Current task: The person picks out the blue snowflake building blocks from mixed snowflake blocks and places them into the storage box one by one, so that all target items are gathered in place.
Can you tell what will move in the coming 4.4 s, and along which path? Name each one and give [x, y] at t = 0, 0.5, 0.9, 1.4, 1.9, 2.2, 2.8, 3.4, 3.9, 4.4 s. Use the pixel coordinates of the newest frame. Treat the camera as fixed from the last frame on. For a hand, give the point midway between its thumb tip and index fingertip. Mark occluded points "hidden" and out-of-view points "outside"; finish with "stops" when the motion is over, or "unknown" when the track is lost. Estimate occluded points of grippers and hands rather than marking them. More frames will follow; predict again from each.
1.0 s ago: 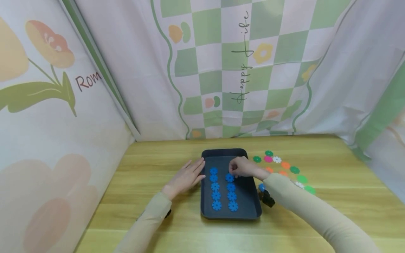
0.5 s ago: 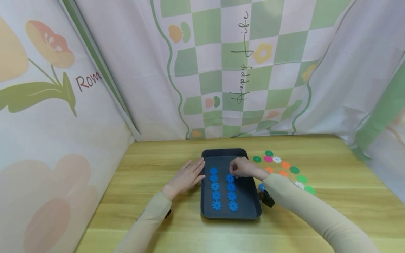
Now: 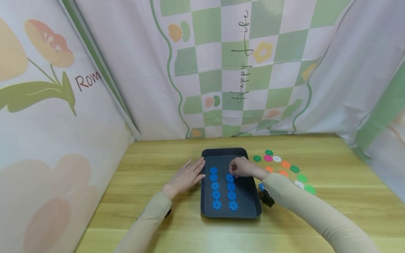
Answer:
blue snowflake block: [261, 186] [261, 186] [261, 186] [261, 186] [263, 186] [263, 185] [261, 180] [246, 163] [231, 166] [229, 169]
right hand: [240, 173] [239, 172] [249, 169] [270, 180] [274, 187] [273, 187] [270, 175] [255, 159] [241, 162] [239, 164]

